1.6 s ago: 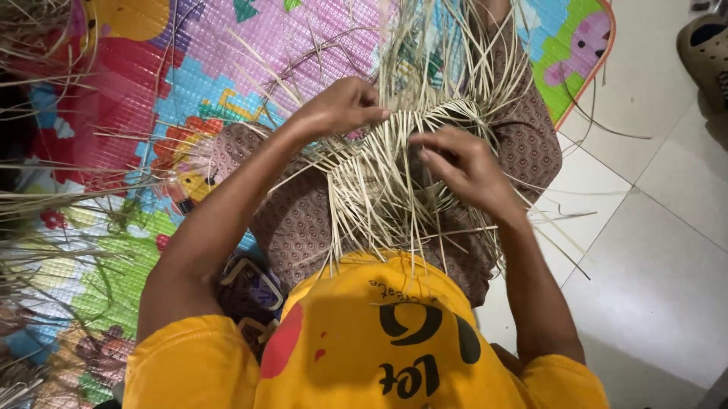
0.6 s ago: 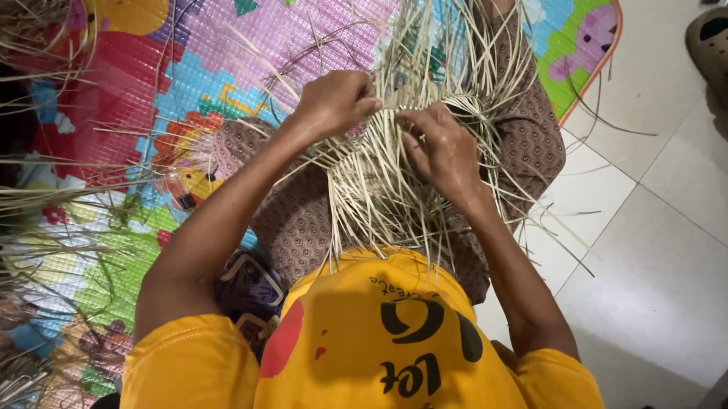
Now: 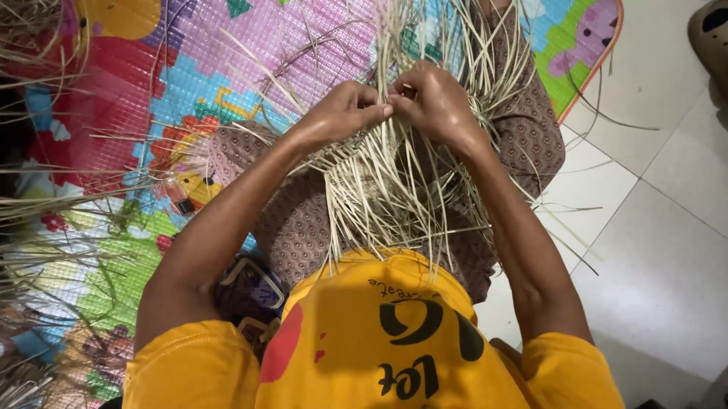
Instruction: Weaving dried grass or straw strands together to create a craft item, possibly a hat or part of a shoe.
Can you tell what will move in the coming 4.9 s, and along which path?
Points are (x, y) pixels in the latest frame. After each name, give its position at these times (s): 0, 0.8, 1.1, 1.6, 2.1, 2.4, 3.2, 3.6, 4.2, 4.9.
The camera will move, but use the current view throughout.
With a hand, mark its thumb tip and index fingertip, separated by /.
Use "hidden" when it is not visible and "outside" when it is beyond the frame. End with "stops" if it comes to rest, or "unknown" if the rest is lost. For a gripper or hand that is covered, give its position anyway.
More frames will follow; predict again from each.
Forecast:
left hand: (387, 113)/(378, 122) (387, 114)/(371, 118) (379, 119)/(371, 125) (378, 121)/(365, 128) (375, 121)/(362, 130) (373, 122)/(361, 130) (377, 120)/(370, 128) (375, 122)/(369, 127) (374, 122)/(369, 126) (378, 120)/(363, 124)
right hand: (397, 101)/(399, 104) (397, 148)/(392, 148) (411, 132)/(414, 124) (409, 106)/(392, 102) (407, 110)/(396, 103) (405, 111)/(399, 101) (384, 111)/(378, 100) (392, 92)/(393, 88) (393, 100)/(390, 94) (384, 111)/(384, 106)

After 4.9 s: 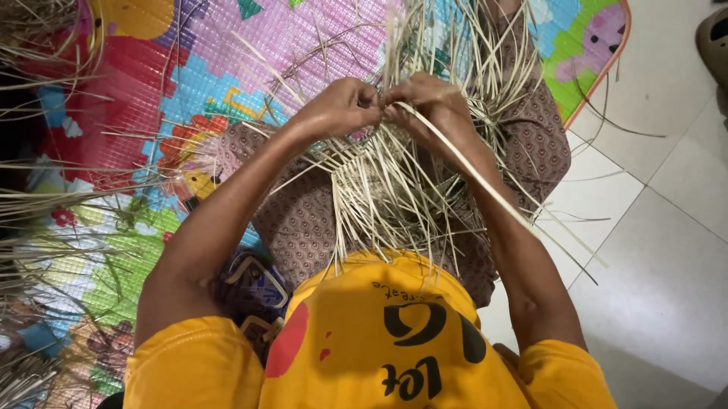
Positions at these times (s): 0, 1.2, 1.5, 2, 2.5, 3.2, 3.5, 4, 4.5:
left hand: (383, 119)/(368, 123) (383, 124)/(378, 129) (383, 119)/(376, 128) (383, 121)/(381, 124) (387, 121)/(384, 121) (396, 116)/(386, 115) (388, 118)/(383, 124) (398, 119)/(391, 119) (400, 122)/(392, 130)
right hand: (389, 110)/(389, 105) (386, 113)/(394, 122) (395, 138)/(390, 135) (398, 92)/(402, 82) (406, 121)/(399, 129) (393, 110)/(400, 110) (406, 126)/(406, 125) (407, 104)/(406, 96) (415, 111)/(408, 112)

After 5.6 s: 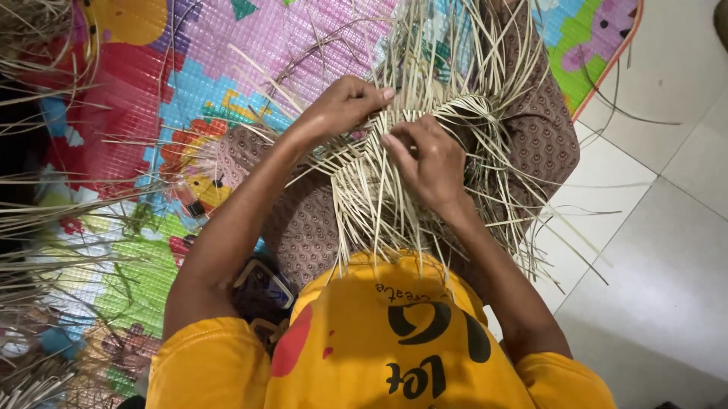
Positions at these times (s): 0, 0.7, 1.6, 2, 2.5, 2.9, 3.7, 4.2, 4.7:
partly woven straw craft: (413, 166) (413, 163) (438, 181) (426, 176) (437, 172) (445, 173) stops
left hand: (384, 98)/(378, 115) (391, 108)/(375, 126) (386, 211)/(387, 203) (387, 217)/(375, 211) (355, 225)/(353, 214) (303, 210)/(298, 202) (452, 192)/(448, 204) (426, 192)/(443, 179) (411, 190)/(394, 199)
right hand: (388, 141)/(395, 135) (396, 172)/(405, 175) (396, 220)/(395, 165) (405, 226)/(403, 218) (659, 141)/(651, 141) outside (456, 215)/(449, 209) (435, 198)/(437, 187) (533, 154)/(530, 162)

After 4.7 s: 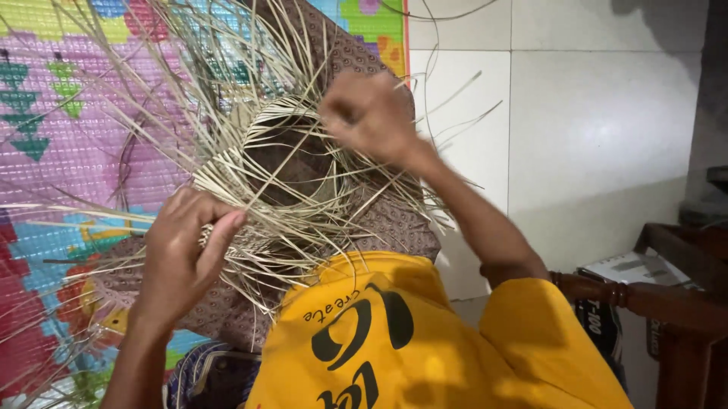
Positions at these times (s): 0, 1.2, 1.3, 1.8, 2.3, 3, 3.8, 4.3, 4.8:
partly woven straw craft: (279, 176) (258, 189) (255, 187) (250, 193) (250, 193) (251, 186) (252, 187) (258, 192) (253, 193)
single long straw strand: hidden (206, 160) (205, 163) (179, 175) (147, 198) (204, 156) (275, 96) (232, 148) (227, 150)
left hand: (237, 215)/(233, 231) (187, 183)/(183, 186) (192, 183)/(190, 187) (132, 216)/(128, 228) (73, 267)/(80, 268) (178, 167)/(180, 169) (189, 170)/(192, 174) (196, 170)/(194, 178) (198, 171)/(195, 177)
right hand: (330, 111)/(332, 119) (223, 143)/(211, 131) (222, 150)/(215, 140) (230, 133)/(227, 135) (223, 136)/(224, 138) (228, 146)/(229, 143) (383, 17)/(385, 12) (269, 163)/(255, 155) (256, 218)/(255, 210)

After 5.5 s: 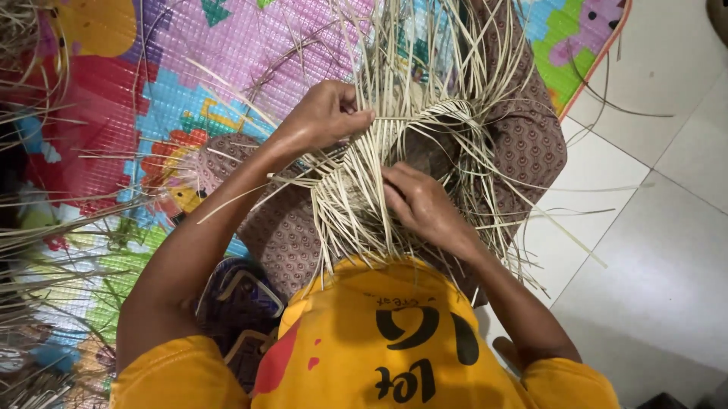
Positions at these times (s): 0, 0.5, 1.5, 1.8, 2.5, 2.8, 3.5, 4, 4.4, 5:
left hand: (366, 119)/(358, 126) (370, 124)/(360, 129) (365, 117)/(360, 125) (360, 119)/(357, 123) (361, 121)/(360, 122) (358, 122)/(359, 121) (355, 117)/(357, 116) (356, 116)/(361, 115) (370, 112)/(362, 120) (372, 115)/(365, 112)
right hand: (388, 189)/(377, 173) (395, 185)/(390, 146) (383, 120)/(387, 115) (389, 116)/(389, 112) (361, 111)/(372, 99) (368, 117)/(369, 116) (359, 99)/(362, 85) (366, 116)/(377, 116) (374, 108)/(380, 106) (377, 110)/(379, 101)

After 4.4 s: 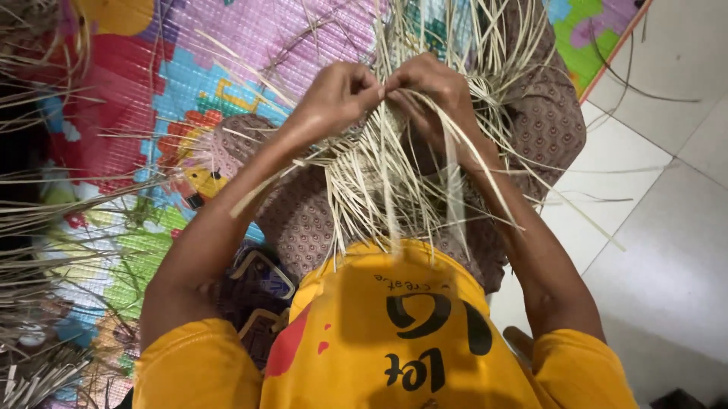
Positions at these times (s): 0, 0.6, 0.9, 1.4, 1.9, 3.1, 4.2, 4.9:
partly woven straw craft: (406, 150) (401, 151) (403, 149) (388, 151) (401, 147) (400, 150) (401, 155) (436, 140)
left hand: (380, 94)/(372, 102) (383, 97)/(375, 94) (379, 94)/(372, 99) (383, 95)/(385, 94) (401, 82)/(384, 94) (392, 80)/(389, 77) (399, 84)/(397, 85) (416, 101)/(409, 109)
right hand: (384, 89)/(390, 88) (388, 91)/(390, 82) (390, 108)/(393, 106) (387, 81)/(384, 67) (405, 95)/(411, 83) (392, 89)/(396, 80) (420, 97)/(429, 93) (498, 149)/(500, 139)

